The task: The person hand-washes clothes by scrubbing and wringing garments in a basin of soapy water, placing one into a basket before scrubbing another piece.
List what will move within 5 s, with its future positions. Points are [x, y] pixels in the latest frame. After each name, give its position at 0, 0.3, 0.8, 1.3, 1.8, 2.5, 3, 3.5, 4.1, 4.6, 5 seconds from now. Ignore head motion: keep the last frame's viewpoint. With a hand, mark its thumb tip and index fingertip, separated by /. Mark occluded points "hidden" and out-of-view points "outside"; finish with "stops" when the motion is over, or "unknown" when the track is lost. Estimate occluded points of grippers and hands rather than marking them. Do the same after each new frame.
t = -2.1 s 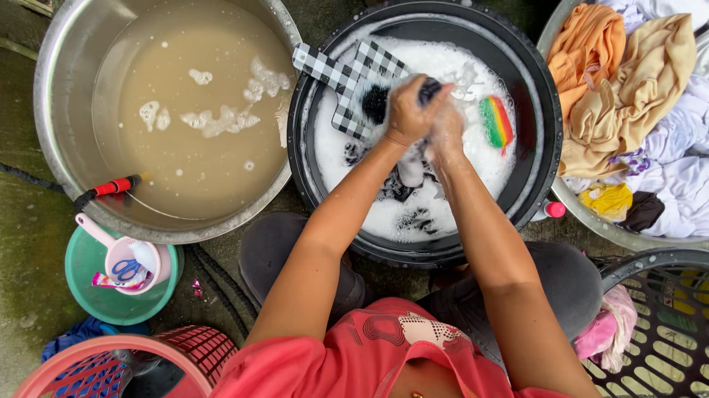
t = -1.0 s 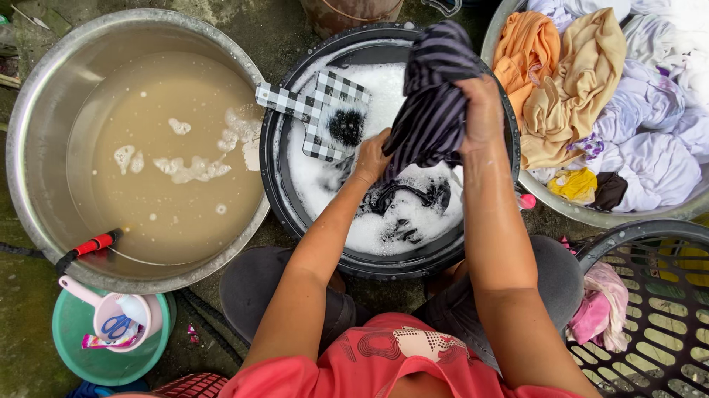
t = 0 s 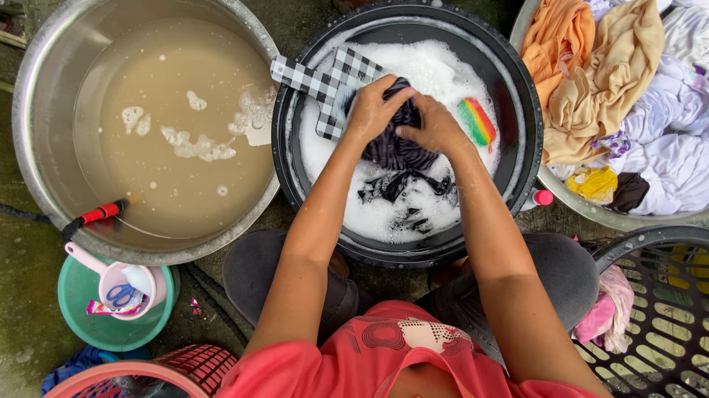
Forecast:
dark striped garment: [399, 138] [451, 117] [404, 163] [400, 145] [403, 139] [380, 123] [415, 134] [417, 117] [413, 124] [402, 129] [407, 128]
pale soap bar: hidden hidden hidden hidden hidden [392, 97] [406, 87] hidden hidden hidden hidden
rainbow sponge: [477, 122] [477, 122] [477, 122] [495, 135] [476, 120] stops
left hand: [400, 87]/[391, 87] [425, 121]/[418, 113] [416, 94]/[399, 95] [373, 110]/[358, 111] [382, 121]/[373, 105] [376, 103]/[395, 103] [387, 92]/[402, 95] [422, 111]/[432, 99] [405, 130]/[401, 133] [381, 117]/[393, 120] [413, 117]/[424, 116]
right hand: [405, 124]/[420, 102] [497, 73]/[489, 72] [409, 99]/[403, 102] [444, 138]/[452, 131] [437, 149]/[444, 144] [395, 106]/[401, 88] [413, 86]/[412, 72] [433, 73]/[429, 66] [412, 106]/[390, 107] [389, 131]/[390, 121] [413, 113]/[402, 106]

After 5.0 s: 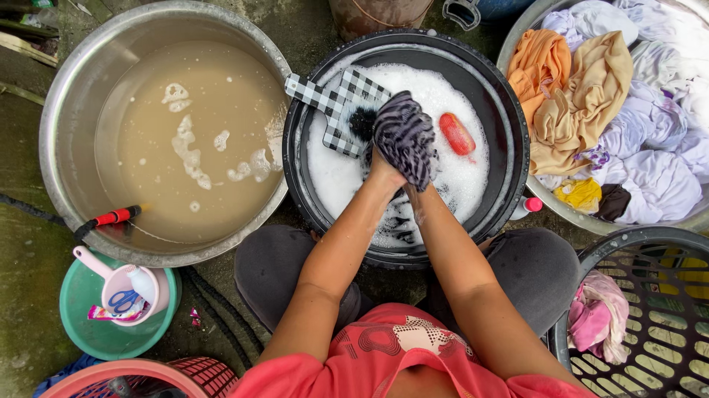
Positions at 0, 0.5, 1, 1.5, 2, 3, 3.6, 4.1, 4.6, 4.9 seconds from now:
dark striped garment: [404, 138] [388, 140] [384, 138] [383, 146] [391, 154] [404, 142] [397, 164] [398, 170] [394, 180] [389, 179]
pale soap bar: hidden [409, 102] [407, 99] [405, 96] [391, 109] [362, 137] [398, 94] [383, 116] [384, 142] [358, 148]
left hand: [410, 127]/[419, 128] [382, 130]/[397, 137] [372, 119]/[388, 113] [374, 119]/[389, 117] [385, 127]/[397, 126] [363, 118]/[393, 112] [367, 120]/[390, 109] [368, 126]/[383, 122] [370, 144]/[384, 144] [337, 154]/[356, 149]
right hand: [410, 123]/[400, 118] [413, 105]/[401, 90] [416, 121]/[409, 117] [401, 102]/[392, 90] [403, 102]/[392, 105] [349, 137]/[356, 127] [377, 102]/[386, 94] [367, 114]/[378, 106] [371, 97]/[380, 114] [344, 118]/[360, 130]

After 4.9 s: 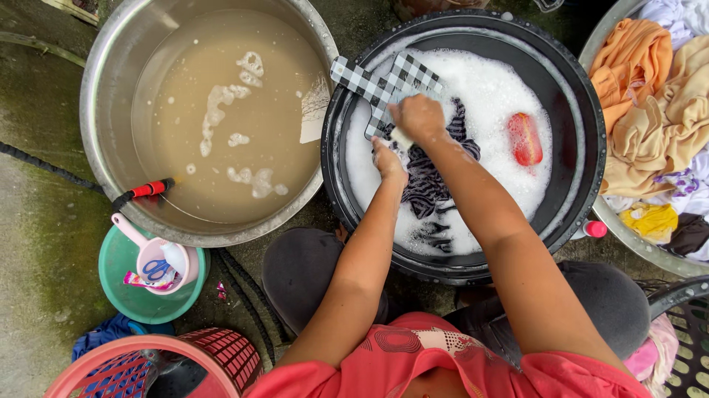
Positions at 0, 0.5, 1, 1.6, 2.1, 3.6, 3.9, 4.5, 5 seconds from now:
dark striped garment: [430, 171] [431, 169] [516, 118] [439, 153] [440, 133] [450, 167] [512, 119] [462, 157] [480, 139]
pale soap bar: [402, 137] [391, 91] [430, 111] stops
left hand: [377, 138]/[398, 134] [417, 128]/[416, 123] [481, 138]/[465, 127] [489, 147]/[477, 142] [468, 118]/[439, 90] [448, 125]/[448, 106] [485, 137]/[481, 118] [446, 116]/[442, 114] [515, 158]/[506, 130]
right hand: [390, 102]/[407, 117] [398, 88]/[399, 83] [597, 37]/[567, 46] [473, 93]/[457, 105] [469, 107]/[474, 111] [454, 116]/[459, 120] [592, 58]/[563, 62] [488, 89]/[474, 104] [515, 82]/[498, 78]

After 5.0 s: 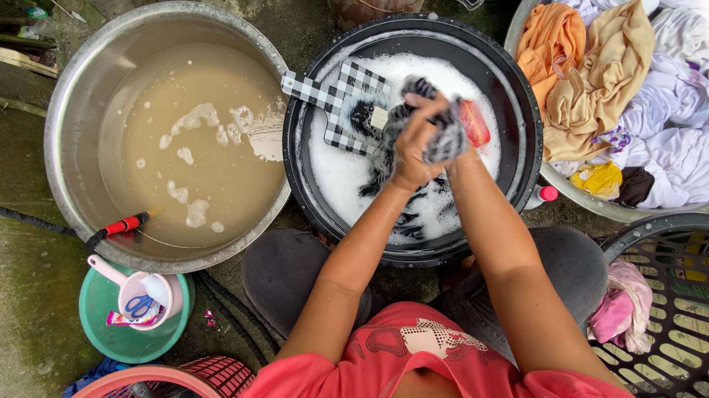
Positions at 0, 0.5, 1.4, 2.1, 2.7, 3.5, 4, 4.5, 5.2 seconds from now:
dark striped garment: [419, 130] [402, 158] [412, 140] [418, 152] [399, 164] [393, 165] [392, 167] [440, 114] [397, 162]
left hand: [452, 142]/[439, 119] [391, 129]/[376, 119] [419, 129]/[410, 122] [415, 124]/[412, 120] [391, 104]/[387, 120] [368, 105]/[368, 117] [374, 104]/[374, 122] [424, 136]/[414, 124] [379, 111]/[367, 116]
right hand: [437, 75]/[424, 74] [424, 125]/[414, 95] [425, 100]/[422, 93] [439, 104]/[438, 103] [396, 106]/[392, 121] [386, 116]/[382, 135] [383, 117]/[379, 134] [471, 66]/[458, 66] [388, 135]/[403, 140]

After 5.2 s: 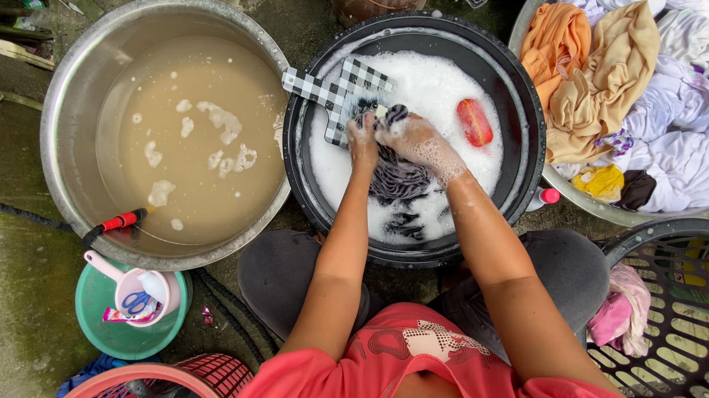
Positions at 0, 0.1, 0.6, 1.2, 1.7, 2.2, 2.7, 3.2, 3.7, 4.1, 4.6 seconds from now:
dark striped garment: [397, 164] [400, 165] [454, 103] [397, 157] [406, 160] [388, 169] [428, 126] [395, 174] [433, 135] [393, 166] [399, 173]
left hand: [379, 113]/[367, 118] [395, 118]/[383, 119] [433, 130]/[416, 120] [377, 124]/[375, 126] [388, 112]/[386, 105] [381, 129]/[378, 122] [419, 131]/[403, 121] [381, 110]/[379, 120] [417, 141]/[405, 140] [435, 138]/[428, 155] [381, 111]/[380, 116]
right hand: [388, 137]/[403, 142] [396, 153]/[421, 117] [482, 64]/[480, 50] [404, 118]/[398, 119] [434, 80]/[429, 101] [393, 139]/[389, 137] [462, 72]/[460, 78] [393, 111]/[389, 128] [478, 91]/[468, 88] [396, 102]/[398, 122] [387, 144]/[391, 136]

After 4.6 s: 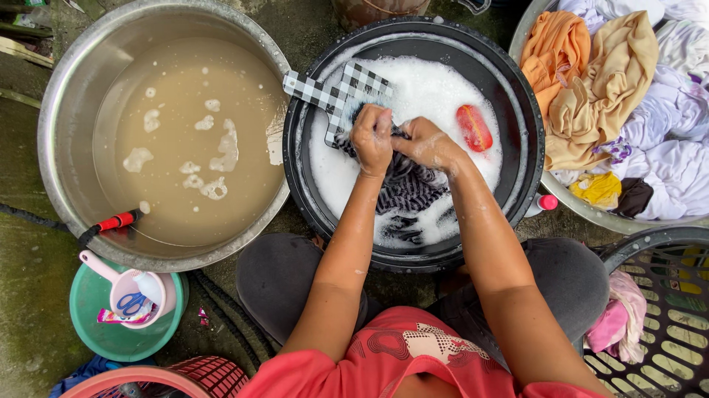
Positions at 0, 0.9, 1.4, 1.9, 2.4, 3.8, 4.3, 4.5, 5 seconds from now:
dark striped garment: [403, 175] [408, 174] [401, 168] [425, 134] [406, 164] [403, 171] [418, 134] [468, 110] [393, 170]
left hand: [388, 112]/[386, 117] [419, 136]/[417, 143] [381, 120]/[389, 104] [445, 145]/[423, 120] [424, 135]/[417, 142] [382, 114]/[381, 121] [413, 144]/[407, 126] [420, 160]/[418, 145] [392, 116]/[393, 125]
right hand: [392, 146]/[396, 138] [408, 107]/[405, 129] [381, 139]/[395, 141] [443, 84]/[432, 91] [403, 120]/[400, 129] [402, 120]/[394, 127] [414, 118]/[418, 122] [487, 64]/[477, 60] [399, 127]/[401, 132]

